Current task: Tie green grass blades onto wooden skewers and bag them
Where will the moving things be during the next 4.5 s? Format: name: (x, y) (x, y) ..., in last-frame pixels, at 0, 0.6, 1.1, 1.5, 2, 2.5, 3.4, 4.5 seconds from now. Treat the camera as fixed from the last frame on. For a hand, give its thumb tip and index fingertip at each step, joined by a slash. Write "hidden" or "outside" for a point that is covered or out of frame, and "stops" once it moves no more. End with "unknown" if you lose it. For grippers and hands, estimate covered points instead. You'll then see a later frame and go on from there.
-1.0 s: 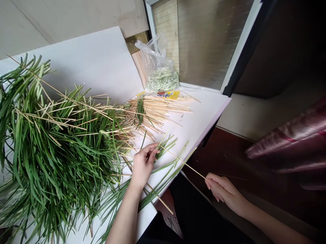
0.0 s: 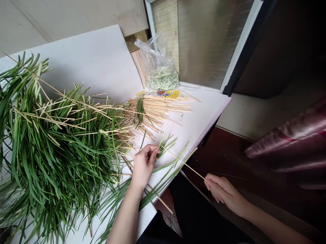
green grass blade: (159, 145) (160, 145) (172, 158) (172, 159) (166, 166) stops
green grass blade: hidden hidden hidden hidden (164, 153) (157, 146) stops
left hand: (158, 149)/(160, 151) (159, 150)/(161, 151) (171, 160)/(175, 162) (167, 159)/(172, 158) (162, 156)/(163, 155) (157, 149)/(157, 148) (158, 149)/(159, 147) (158, 150)/(161, 149)

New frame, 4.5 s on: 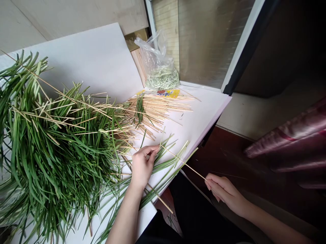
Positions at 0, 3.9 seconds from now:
right hand: (207, 178)/(212, 193) (166, 122)/(168, 122)

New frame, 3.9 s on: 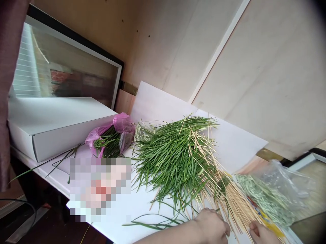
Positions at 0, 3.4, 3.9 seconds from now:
left hand: (226, 242)/(226, 237) (242, 243)/(240, 237) (246, 237)/(239, 230)
right hand: (251, 230)/(254, 235) outside outside

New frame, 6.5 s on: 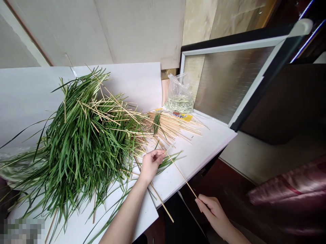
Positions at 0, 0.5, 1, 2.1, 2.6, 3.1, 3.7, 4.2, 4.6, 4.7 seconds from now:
wooden skewer: (182, 176) (182, 176) (183, 176) (183, 176) (186, 177) (189, 134) (195, 118) (186, 151) (182, 167) (180, 171)
green grass blade: (166, 151) (166, 151) (166, 151) (166, 153) (177, 168) (173, 157) (168, 143) (165, 170) (163, 185) (163, 190)
left hand: (167, 155)/(167, 154) (167, 156)/(167, 156) (168, 155)/(167, 155) (166, 156)/(168, 159) (176, 167)/(180, 172) (138, 141)/(146, 141) (165, 167)/(168, 163) (164, 166)/(165, 164) (160, 151)/(161, 151) (159, 150)/(160, 148)
right hand: (196, 197)/(206, 211) (196, 198)/(206, 211) (196, 198)/(206, 211) (196, 198)/(206, 212) (197, 197)/(206, 212) (196, 148)/(205, 160) (211, 152)/(218, 168) unknown

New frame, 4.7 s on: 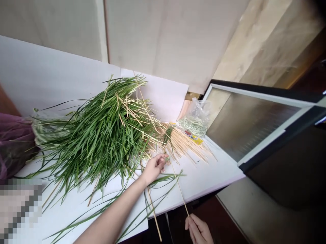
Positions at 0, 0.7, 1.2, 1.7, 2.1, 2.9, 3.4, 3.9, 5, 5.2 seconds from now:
green grass blade: (165, 155) (170, 160) (171, 160) (170, 160) (171, 160) (169, 159) (170, 160) (171, 160) (176, 175) (177, 174)
left hand: (168, 160)/(169, 158) (172, 164)/(172, 160) (171, 163)/(171, 160) (172, 162)/(171, 160) (171, 163)/(171, 161) (169, 163)/(170, 159) (170, 163)/(170, 160) (171, 163)/(171, 161) (176, 175)/(180, 178) (176, 175)/(180, 177)

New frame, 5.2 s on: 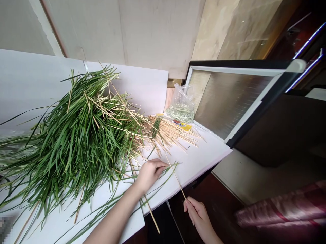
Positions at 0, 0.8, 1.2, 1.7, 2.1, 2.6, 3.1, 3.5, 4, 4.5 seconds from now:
green grass blade: (168, 166) (158, 173) (159, 173) (159, 173) (159, 173) (160, 173) stops
green grass blade: hidden (158, 154) (159, 155) (159, 155) (160, 155) (164, 158) (166, 160) (167, 163) (168, 163) (169, 165)
left hand: (166, 168)/(171, 168) (158, 157)/(160, 154) (158, 157)/(160, 154) (156, 157)/(161, 155) (157, 158)/(162, 156) (160, 160)/(166, 160) (160, 163)/(167, 163) (162, 164)/(169, 164) (164, 166)/(170, 166) (165, 166)/(171, 168)

